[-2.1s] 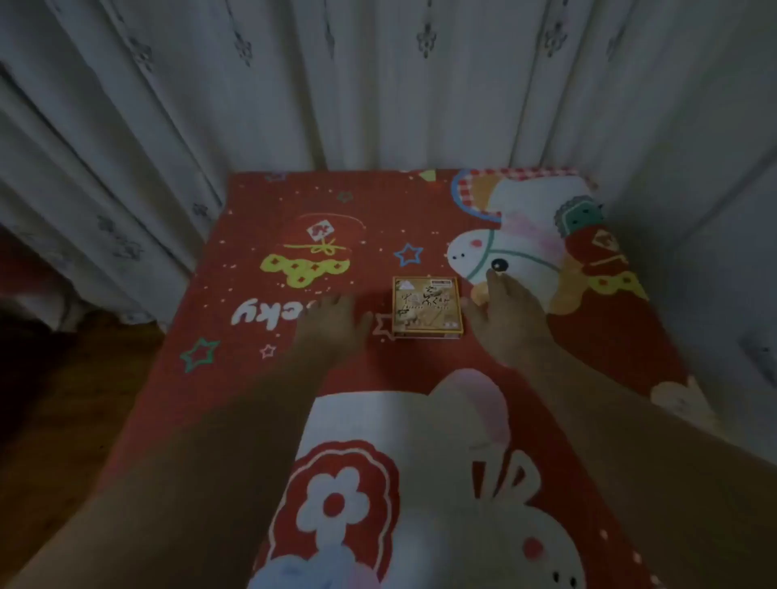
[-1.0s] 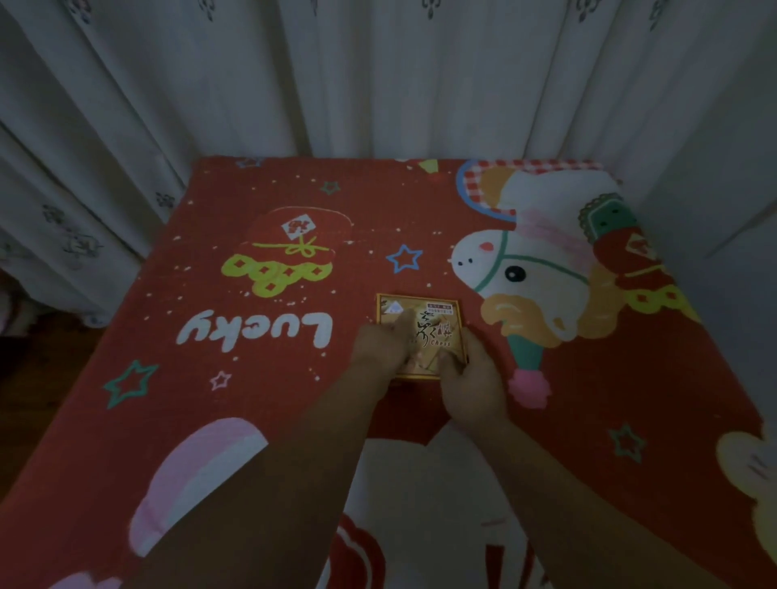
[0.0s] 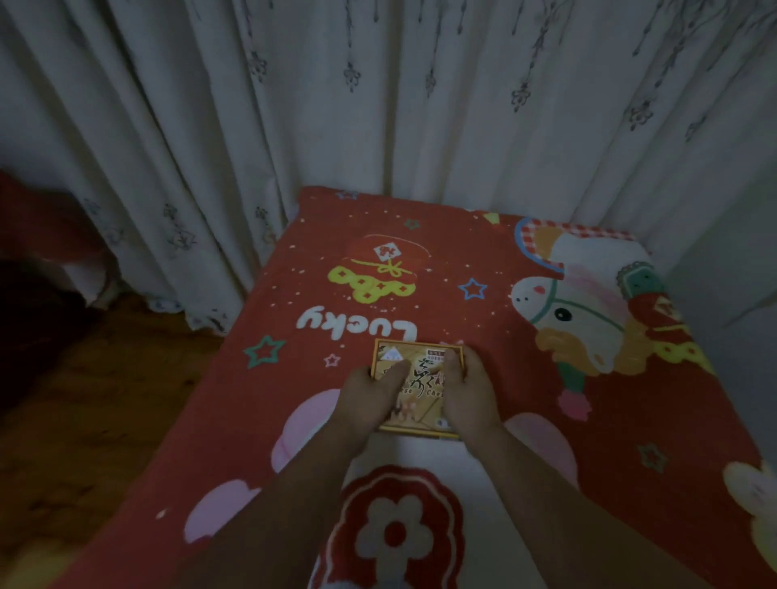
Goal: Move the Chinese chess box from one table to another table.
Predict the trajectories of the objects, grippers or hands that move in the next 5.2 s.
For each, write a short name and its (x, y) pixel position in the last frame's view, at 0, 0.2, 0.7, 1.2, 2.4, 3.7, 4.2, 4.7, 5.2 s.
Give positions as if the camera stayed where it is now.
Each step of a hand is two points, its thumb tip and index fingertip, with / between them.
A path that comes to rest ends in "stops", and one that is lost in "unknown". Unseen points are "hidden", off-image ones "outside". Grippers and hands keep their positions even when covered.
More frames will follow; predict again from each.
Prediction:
Chinese chess box base: (418, 391) (359, 381) (210, 385) hidden hidden hidden hidden hidden outside
orange chess box lid: (418, 387) (361, 376) (217, 375) outside hidden hidden hidden hidden outside
left hand: (406, 361)/(399, 387) (329, 329)/(332, 375) (159, 307)/(181, 361) unknown
right hand: (448, 348)/(442, 350) (401, 341)/(397, 348) (269, 309)/(278, 322) unknown

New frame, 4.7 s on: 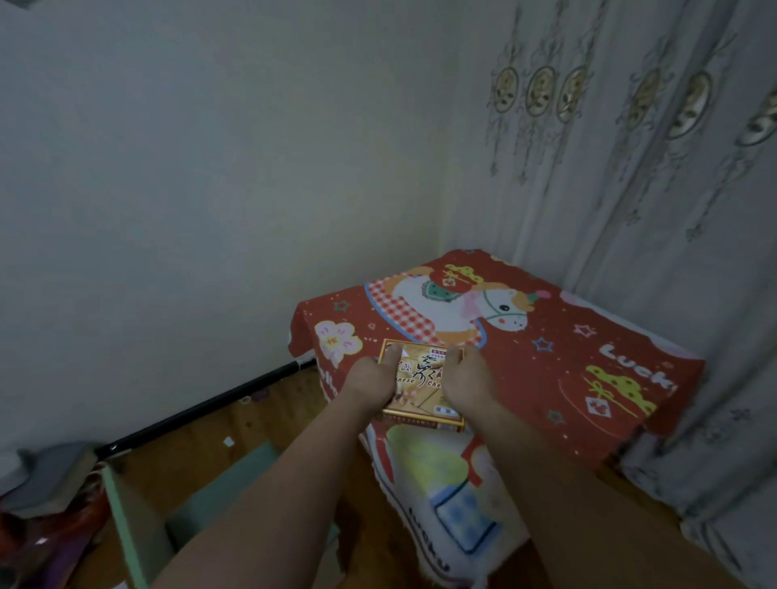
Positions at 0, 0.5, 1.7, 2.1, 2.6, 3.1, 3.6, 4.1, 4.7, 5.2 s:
Chinese chess box base: (421, 386) (426, 318) (503, 291) (473, 298) (473, 333) (476, 338) (473, 336) (451, 344) (444, 346) (444, 346)
orange chess box lid: (421, 381) (426, 312) (502, 282) (472, 289) (472, 325) (474, 331) (470, 332) (446, 339) (438, 342) (439, 341)
left hand: (395, 341)/(386, 373) (412, 283)/(401, 315) (502, 264)/(492, 285) (478, 277)/(466, 296) (475, 312)/(459, 324) (476, 314)/(481, 314) (467, 321)/(476, 314) (443, 341)/(452, 329) (436, 355)/(448, 331) (436, 354)/(448, 332)
right hand: (455, 342)/(465, 343) (454, 287)/(455, 301) (535, 277)/(532, 289) (500, 288)/(494, 298) (498, 326)/(497, 337) (498, 329)/(513, 334) (475, 334)/(492, 332) (451, 346)/(466, 351) (444, 346)/(463, 350) (442, 346)/(465, 349)

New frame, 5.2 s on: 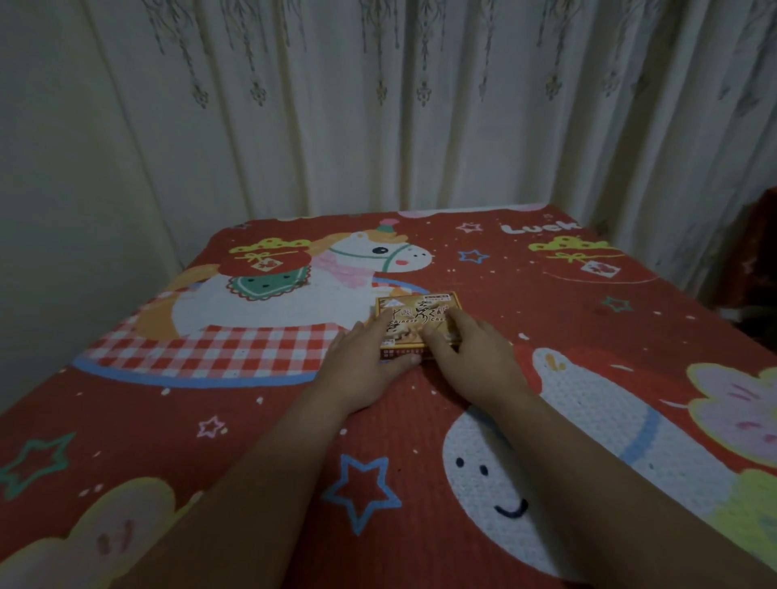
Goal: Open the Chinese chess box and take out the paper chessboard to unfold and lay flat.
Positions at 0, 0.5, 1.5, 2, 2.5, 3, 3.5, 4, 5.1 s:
Chinese chess box base: (416, 329) (421, 345) (412, 331) (414, 329) (413, 327) (417, 301) (420, 286) stops
orange chess box lid: (416, 322) (422, 302) (319, 287) (308, 301) (281, 286) stops
white paper chessboard with red grid: hidden hidden (405, 319) (405, 319) (405, 319) (405, 319) (407, 278) (402, 282) (412, 336)
left hand: (419, 353)/(394, 303) (421, 339)/(396, 288) (294, 285)/(293, 293) (326, 324)/(342, 304) (287, 298)/(302, 288) (358, 319)/(361, 302) (359, 322)/(365, 308) (373, 270)/(392, 277) (378, 295)/(378, 328)
right hand: (427, 325)/(448, 308) (440, 309)/(460, 283) (407, 354)/(414, 314) (411, 351)/(412, 317) (412, 349)/(413, 315) (420, 321)/(420, 295) (425, 299)/(414, 292) (448, 274)/(437, 273) (416, 350)/(421, 312)

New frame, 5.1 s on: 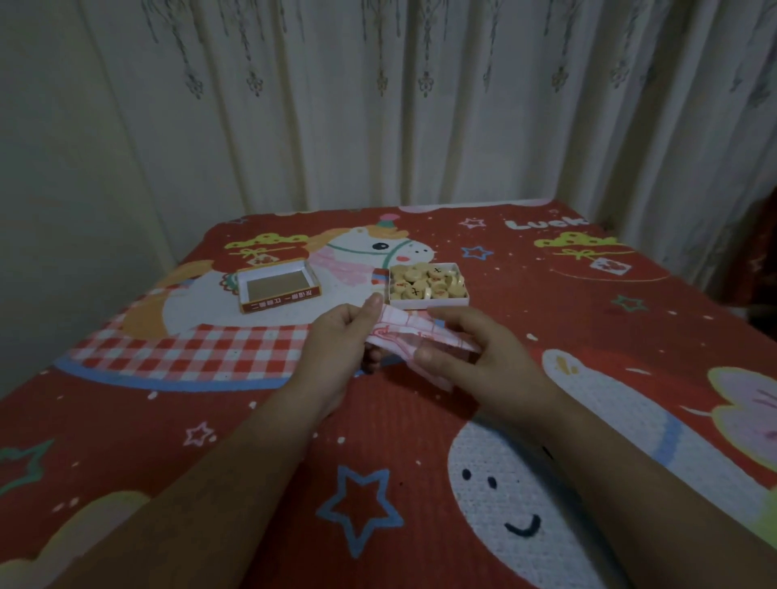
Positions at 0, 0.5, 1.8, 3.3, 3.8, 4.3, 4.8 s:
white paper chessboard with red grid: (415, 339) (434, 341) (448, 357) (418, 302) (432, 336) (429, 352) (433, 321)
left hand: (378, 294)/(378, 328) (389, 309)/(384, 324) (464, 407)/(457, 330) (349, 287)/(353, 288) (337, 302)/(339, 307) (339, 308)/(333, 320) (329, 303)/(331, 312)
right hand: (419, 353)/(425, 312) (480, 317)/(476, 317) (486, 314)/(496, 304) (492, 300)/(491, 291) (520, 310)/(535, 330) (520, 310)/(527, 327) (543, 290)/(538, 293)

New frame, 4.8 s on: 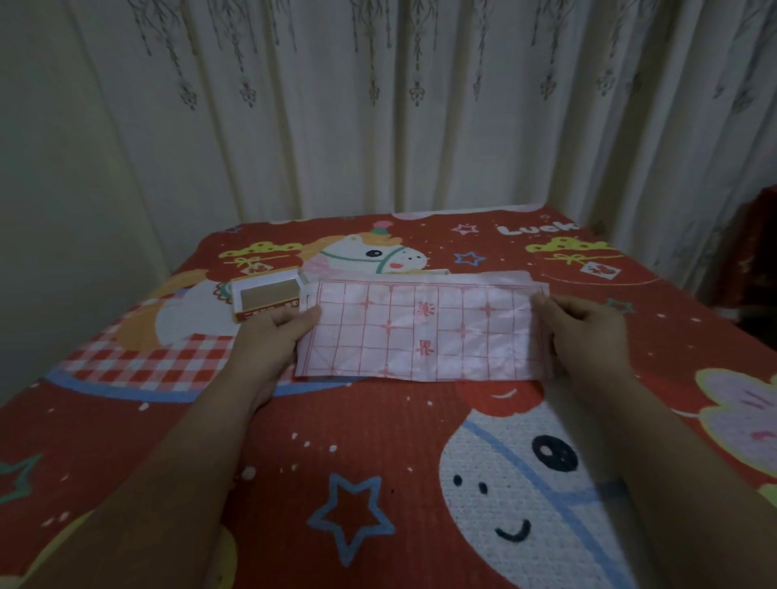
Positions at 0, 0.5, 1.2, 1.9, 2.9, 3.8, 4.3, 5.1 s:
white paper chessboard with red grid: (424, 328) (429, 314) (431, 325) (423, 359) (409, 411) (417, 411) (427, 401) (427, 400)
left hand: (321, 311)/(323, 320) (306, 314)/(307, 332) (305, 342)/(304, 342) (297, 344)/(300, 338) (290, 328)/(293, 318) (351, 351)/(323, 322) (323, 355)/(294, 349) (374, 443)/(354, 385)
right hand: (532, 295)/(528, 298) (539, 293)/(538, 291) (551, 323)/(569, 324) (539, 326)/(518, 364) (477, 323)/(470, 311) (445, 366)/(469, 328) (465, 357)/(498, 326) (414, 386)/(442, 339)

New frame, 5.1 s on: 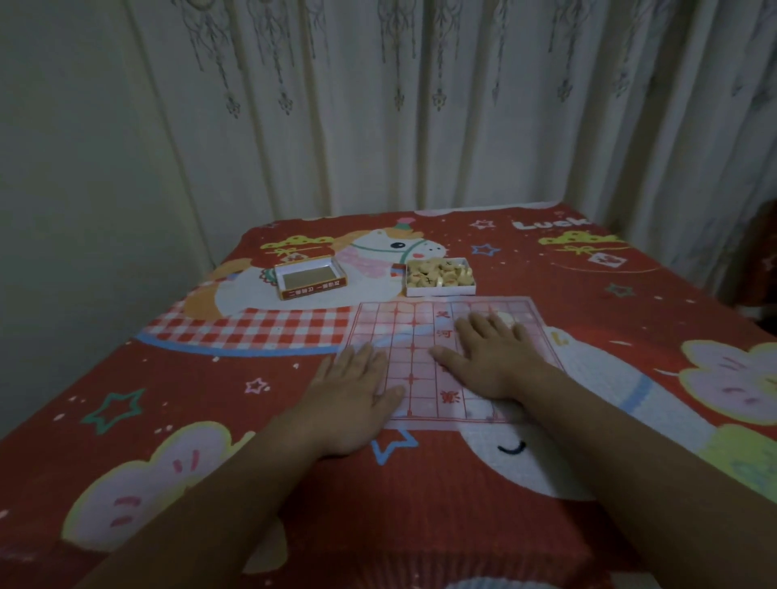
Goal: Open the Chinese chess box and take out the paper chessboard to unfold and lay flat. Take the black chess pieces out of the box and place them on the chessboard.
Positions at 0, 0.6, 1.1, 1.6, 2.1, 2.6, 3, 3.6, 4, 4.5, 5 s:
left hand: (401, 388)/(384, 346) (439, 329)/(424, 305) (409, 320)/(389, 299) (379, 304)/(357, 280) (416, 358)/(401, 322) (395, 302)/(382, 281) stops
right hand: (434, 347)/(458, 313) (456, 319)/(466, 294) (461, 313)/(480, 291) (484, 310)/(503, 290) (483, 308)/(502, 289) (480, 283)/(504, 263) (401, 268)/(425, 240) (410, 272)/(421, 262) (406, 267)/(421, 260) (413, 259)/(423, 265) (411, 261)/(421, 265)

